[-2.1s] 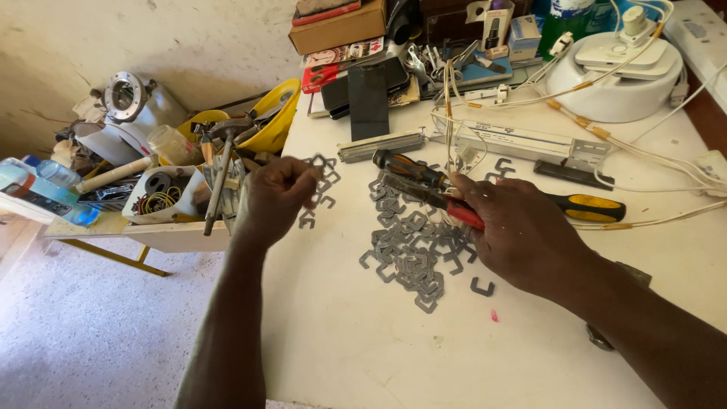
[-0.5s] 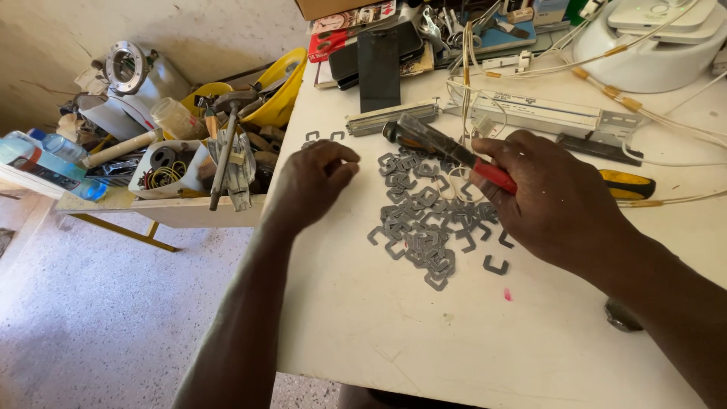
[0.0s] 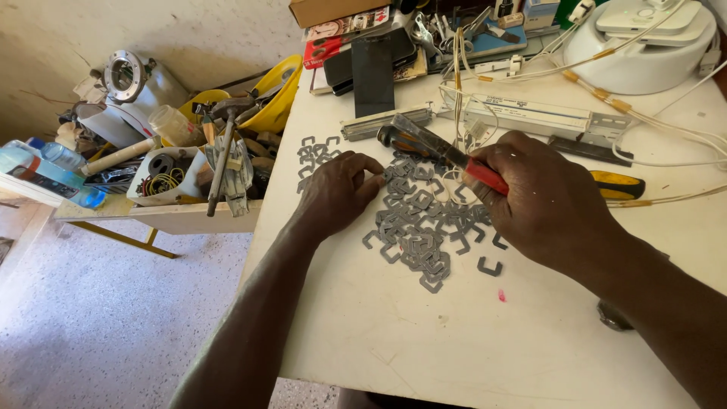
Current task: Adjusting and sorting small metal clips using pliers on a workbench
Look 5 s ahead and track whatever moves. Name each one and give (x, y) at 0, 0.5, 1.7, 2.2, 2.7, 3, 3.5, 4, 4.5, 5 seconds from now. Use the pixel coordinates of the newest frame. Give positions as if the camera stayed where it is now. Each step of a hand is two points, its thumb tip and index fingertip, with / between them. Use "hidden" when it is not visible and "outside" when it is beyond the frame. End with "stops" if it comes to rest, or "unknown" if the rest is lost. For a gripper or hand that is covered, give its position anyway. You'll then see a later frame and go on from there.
red-handled pliers: (460, 160) (458, 163) (452, 175) (444, 189) (449, 188) (450, 188) (449, 185) (438, 201) (441, 213) (434, 213)
small C-shaped metal clip: (386, 176) (375, 165) (370, 151) (380, 150) (380, 146) (383, 150) (386, 152) (371, 170) (372, 187) (367, 184)
left hand: (380, 180)/(381, 178) (370, 164)/(373, 163) (367, 158)/(365, 149) (375, 156)/(383, 144) (374, 157)/(364, 135) (378, 160)/(375, 135) (390, 166)/(387, 136) (391, 193)/(400, 161) (387, 210)/(390, 181) (379, 205)/(383, 176)
right hand: (484, 192)/(476, 166) (474, 187)/(473, 168) (459, 196)/(477, 213) (454, 210)/(466, 226) (455, 210)/(457, 185) (459, 213)/(463, 180) (458, 208)/(459, 184) (441, 220)/(445, 224) (446, 233)/(454, 243) (438, 227)/(437, 240)

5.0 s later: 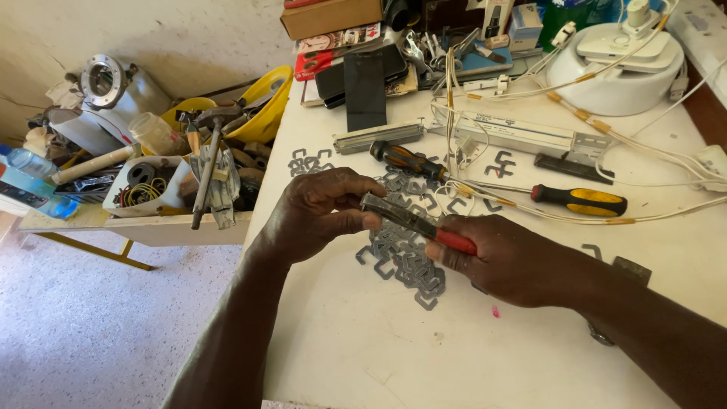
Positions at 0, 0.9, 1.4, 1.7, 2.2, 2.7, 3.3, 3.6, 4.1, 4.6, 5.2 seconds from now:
red-handled pliers: (429, 231) (437, 228) (426, 227) (437, 227) (444, 223) (451, 205) stops
small C-shaped metal clip: (363, 201) (370, 200) (364, 195) (372, 198) (371, 199) (362, 188) (318, 188) (306, 199) (298, 214) (294, 207) (295, 224)
left hand: (376, 223)/(379, 194) (387, 224)/(391, 195) (386, 216)/(389, 189) (394, 223)/(395, 190) (388, 222)/(388, 189) (363, 189)/(356, 188) (320, 188)/(304, 193) (306, 195)/(303, 198) (294, 213)/(281, 234) (302, 205)/(275, 233) (290, 184)/(274, 211)
right hand: (434, 245)/(433, 257) (440, 243)/(438, 254) (431, 242)/(431, 252) (436, 241)/(425, 233) (446, 243)/(444, 244) (458, 221)/(442, 194) (455, 223)/(446, 194) (454, 225)/(446, 197) (455, 228)/(449, 198) stops

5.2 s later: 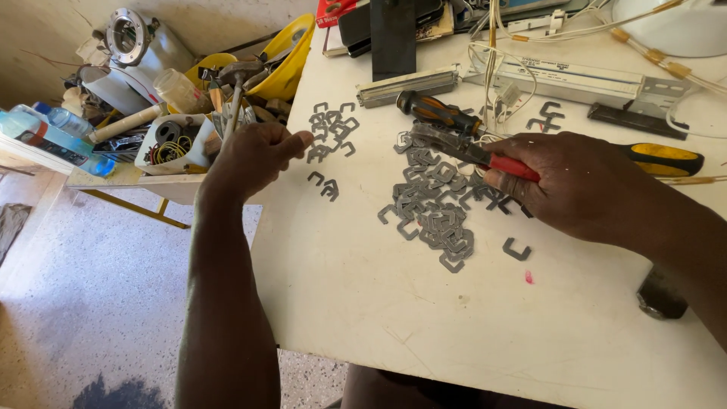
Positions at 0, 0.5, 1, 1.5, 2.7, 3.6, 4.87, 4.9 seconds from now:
red-handled pliers: (482, 156) (483, 154) (494, 128) (506, 119) (491, 158) (519, 126) (566, 113) (567, 112)
left hand: (310, 136)/(294, 165) (324, 173)/(320, 176) (333, 140)/(333, 144) (397, 152)/(403, 152) (403, 190)/(382, 193) (408, 192)/(397, 184) stops
right hand: (489, 178)/(487, 157) (488, 174)/(497, 171) (499, 155)/(507, 144) (504, 146)/(520, 129) (492, 193)/(500, 156) (524, 146)/(541, 116) (578, 134)/(576, 103) (579, 135)/(577, 101)

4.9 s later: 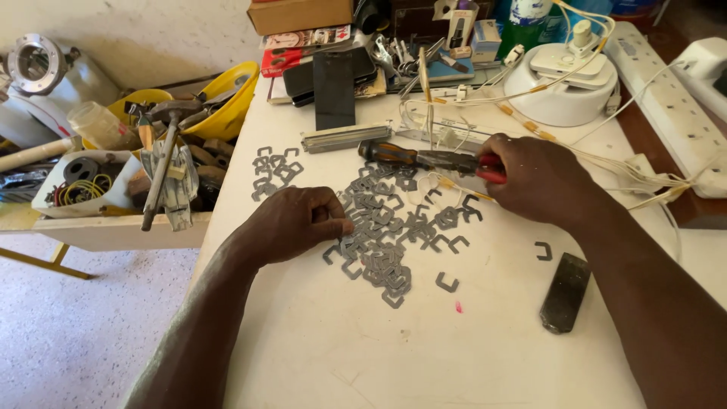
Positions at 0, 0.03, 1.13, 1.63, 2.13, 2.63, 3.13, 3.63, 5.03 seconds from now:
red-handled pliers: (477, 167) (477, 167) (578, 108) (603, 103) (566, 137) (554, 158) (565, 179) stops
black and orange screwdriver: (420, 159) (420, 159) (563, 97) (593, 84) (531, 110) (520, 116) (503, 124) (480, 135) (480, 135)
yellow and black screwdriver: (550, 202) (550, 202) (550, 202) (550, 202) (550, 202) (550, 202) (506, 238) hidden (534, 234)
white wires with tape bands: (541, 133) (541, 133) (561, 155) (557, 140) (531, 161) (529, 150) (541, 121) stops
left hand: (350, 230)/(338, 229) (349, 230)/(340, 227) (437, 195)/(449, 158) (487, 144)/(490, 137) (496, 150)/(492, 129) (473, 147)/(480, 144) (448, 129)/(471, 136) (396, 163)/(415, 162) (532, 270)/(541, 262)
right hand: (487, 184)/(484, 159) (488, 185)/(485, 158) (573, 134)/(565, 115) (593, 126)/(587, 108) (568, 157)/(576, 155) (548, 178)/(560, 163) (483, 193)/(472, 173) (476, 185)/(468, 177) (520, 199)/(502, 191)

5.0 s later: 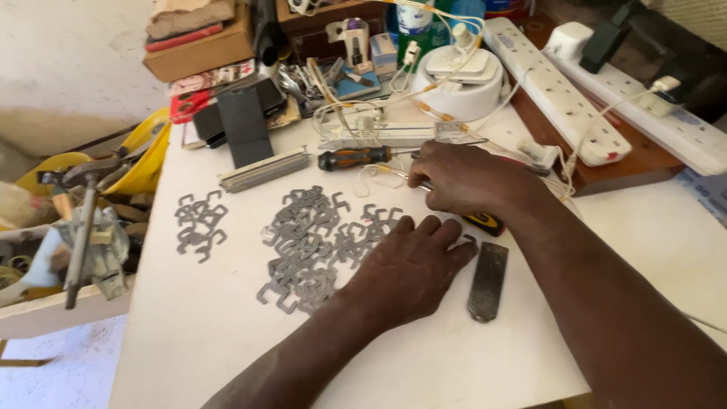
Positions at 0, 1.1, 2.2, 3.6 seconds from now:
black and orange screwdriver: (387, 153) (381, 160) (373, 169) (373, 169)
dark flat metal plate: (487, 282) (452, 260) (377, 229) (277, 193)
left hand: (451, 267)/(462, 255) (443, 263)/(427, 263) (373, 181)/(385, 194) (231, 161)/(255, 147)
right hand: (436, 199)/(421, 193) (484, 140)/(466, 145) (441, 155)/(441, 151) (367, 172)/(409, 187)

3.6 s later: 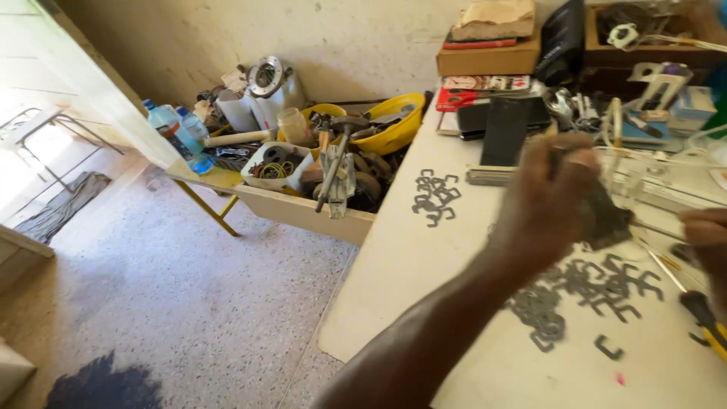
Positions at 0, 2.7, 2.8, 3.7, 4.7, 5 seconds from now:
right hand: (674, 217)/(712, 253) (628, 260)/(640, 267) (638, 259)/(648, 268) (647, 256)/(655, 259) (609, 277)/(602, 270) (610, 277)/(608, 272)

